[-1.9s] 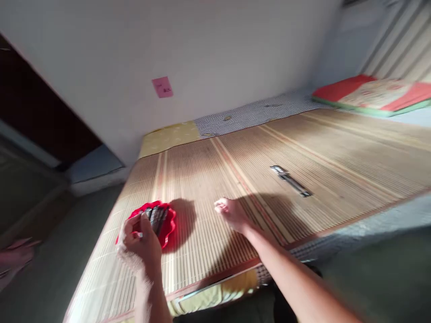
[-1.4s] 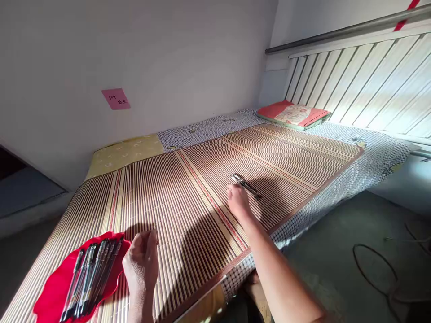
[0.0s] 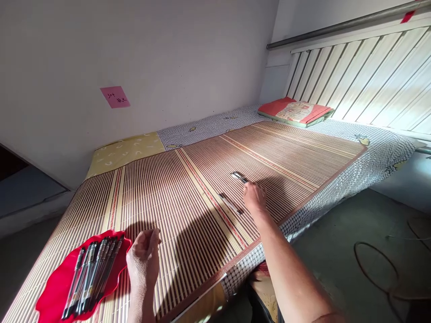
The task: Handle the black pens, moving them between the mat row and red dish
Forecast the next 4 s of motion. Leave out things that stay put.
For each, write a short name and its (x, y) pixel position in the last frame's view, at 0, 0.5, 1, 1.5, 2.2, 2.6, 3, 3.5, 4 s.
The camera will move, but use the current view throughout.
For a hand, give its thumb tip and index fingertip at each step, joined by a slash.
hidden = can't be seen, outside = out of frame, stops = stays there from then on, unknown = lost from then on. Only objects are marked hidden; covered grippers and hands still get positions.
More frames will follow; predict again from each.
black pen with clear barrel: (231, 204) (231, 204) (231, 204) (241, 192) (250, 185) (247, 186) (243, 189) (209, 204) (184, 225)
left hand: (157, 230)/(157, 235) (159, 230)/(159, 236) (159, 230)/(160, 235) (160, 230)/(160, 236) (161, 229)/(161, 236) (161, 230)/(161, 236) (162, 229)/(162, 235) (173, 229)/(173, 237) (186, 233)/(186, 239)
right hand: (249, 187)/(246, 187) (250, 187)/(246, 187) (249, 188)/(246, 187) (255, 186)/(248, 182) (257, 189)/(254, 188) (254, 188)/(252, 189) (245, 195)/(246, 196) (218, 210)/(215, 207) (193, 230)/(192, 227)

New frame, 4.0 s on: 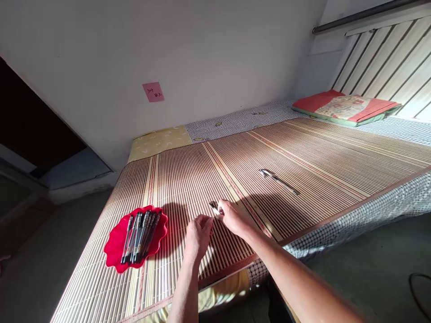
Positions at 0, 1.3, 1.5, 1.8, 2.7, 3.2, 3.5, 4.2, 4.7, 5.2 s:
black pen with clear barrel: (215, 208) (191, 211) (193, 212) (197, 213) (206, 217) (207, 217) (208, 217) (210, 218) (210, 217) (216, 220)
thin pen refill: hidden (206, 207) (207, 201) (209, 201) (225, 189) (225, 190) (227, 190) (228, 191) (213, 203) hidden
left hand: (214, 217)/(213, 222) (199, 209)/(200, 214) (207, 212)/(207, 216) (211, 215)/(209, 220) (210, 211)/(219, 212) (212, 213)/(220, 213) (213, 213)/(222, 217) (215, 215)/(222, 221) (212, 214)/(221, 213) (218, 215)/(228, 217)
right hand: (219, 216)/(218, 213) (212, 212)/(212, 216) (207, 205)/(209, 210) (209, 199)/(212, 204) (236, 176)/(234, 177) (234, 177)/(232, 178) (236, 175)/(234, 177) (236, 176)/(233, 178) (219, 192)/(211, 195) (215, 200)/(215, 203)

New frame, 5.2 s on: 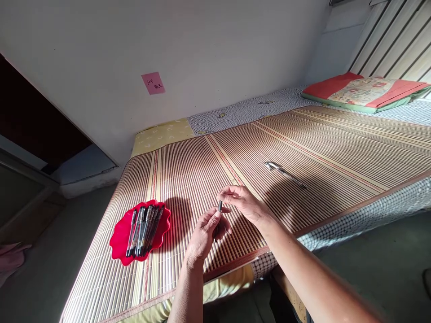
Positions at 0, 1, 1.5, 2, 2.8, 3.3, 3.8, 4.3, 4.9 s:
black pen with clear barrel: (218, 216) (222, 217) (230, 220) (227, 215) (222, 211) (217, 209) (217, 212) (224, 211) (221, 212)
clear and black pen cap: (269, 166) (269, 166) (269, 166) (269, 166) (269, 166) (264, 168) (230, 186) (231, 180) (223, 194)
left hand: (221, 210)/(231, 212) (225, 211)/(234, 214) (230, 218)/(235, 225) (229, 213)/(234, 220) (228, 214)/(222, 221) (221, 210)/(217, 219) (223, 212)/(218, 219) (230, 216)/(224, 222) (223, 211)/(229, 219)
right hand: (218, 195)/(217, 198) (223, 195)/(219, 199) (226, 192)/(226, 198) (227, 191)/(226, 196) (228, 186)/(226, 190) (267, 170)/(263, 170) (232, 189)/(231, 187) (232, 182)/(231, 172) (225, 188)/(223, 188)

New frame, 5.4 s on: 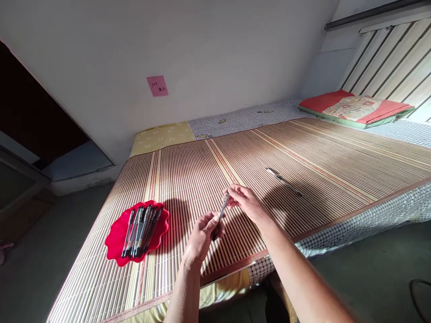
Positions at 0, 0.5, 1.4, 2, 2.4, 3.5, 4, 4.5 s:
black pen with clear barrel: (220, 216) (187, 222) (136, 230) (135, 231) hidden hidden hidden hidden
black pen with clear barrel: (289, 186) (289, 186) (289, 186) (289, 186) (289, 186) (236, 195) (217, 208) (217, 208)
clear and black pen cap: (272, 172) (272, 172) (272, 172) (272, 172) (272, 172) (272, 172) (265, 164) (242, 182)
right hand: (226, 189)/(224, 194) (221, 204)/(222, 206) (222, 204)/(222, 206) (222, 204)/(222, 206) (221, 200)/(221, 202) (231, 201)/(228, 197) (260, 171)/(260, 168) (246, 185)/(242, 183)

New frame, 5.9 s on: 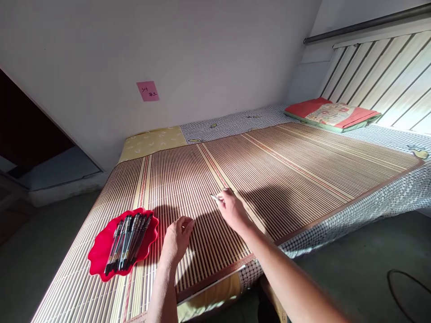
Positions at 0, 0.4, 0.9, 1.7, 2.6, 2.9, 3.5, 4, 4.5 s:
black pen with clear barrel: hidden (232, 194) (230, 196) (189, 213) (194, 211) (195, 212) (200, 216) (203, 216) (204, 217)
thin pen refill: hidden hidden hidden (205, 209) (207, 202) (203, 204) (213, 209) (224, 190) (224, 190)
clear and black pen cap: (216, 197) (212, 207) stops
left hand: (194, 220)/(195, 226) (194, 222)/(196, 224) (194, 221)/(196, 224) (192, 213)/(195, 217) (205, 217)/(204, 216) (207, 221)/(204, 224) (202, 214)/(211, 219) (203, 216)/(213, 217) (204, 217)/(214, 221)
right hand: (221, 200)/(217, 200) (233, 196)/(232, 197) (234, 203)/(234, 205) (206, 214)/(208, 219) (205, 206)/(208, 209) (203, 204)/(207, 207) (218, 190)/(216, 191) (237, 174)/(235, 176) (237, 175)/(234, 176)

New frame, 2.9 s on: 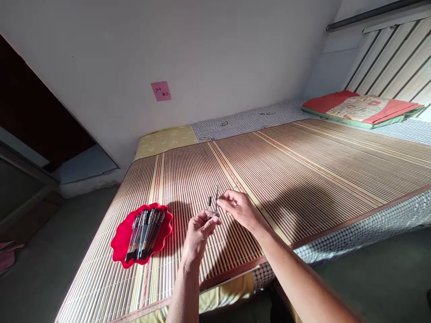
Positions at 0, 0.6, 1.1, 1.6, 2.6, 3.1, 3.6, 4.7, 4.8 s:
black pen with clear barrel: (209, 208) (213, 212) (217, 213) (217, 214) (217, 219) (220, 222) stops
thin pen refill: (216, 201) (226, 206) (238, 187) (239, 188) hidden hidden hidden hidden hidden
left hand: (219, 217)/(216, 221) (215, 211)/(224, 216) (216, 213)/(226, 214) (217, 214)/(226, 218) (218, 214)/(226, 218) (223, 219)/(226, 224) stops
right hand: (216, 200)/(219, 204) (232, 187)/(229, 188) (253, 171)/(250, 173) (252, 172)/(249, 173) (224, 193)/(217, 193) (221, 196)/(218, 202) stops

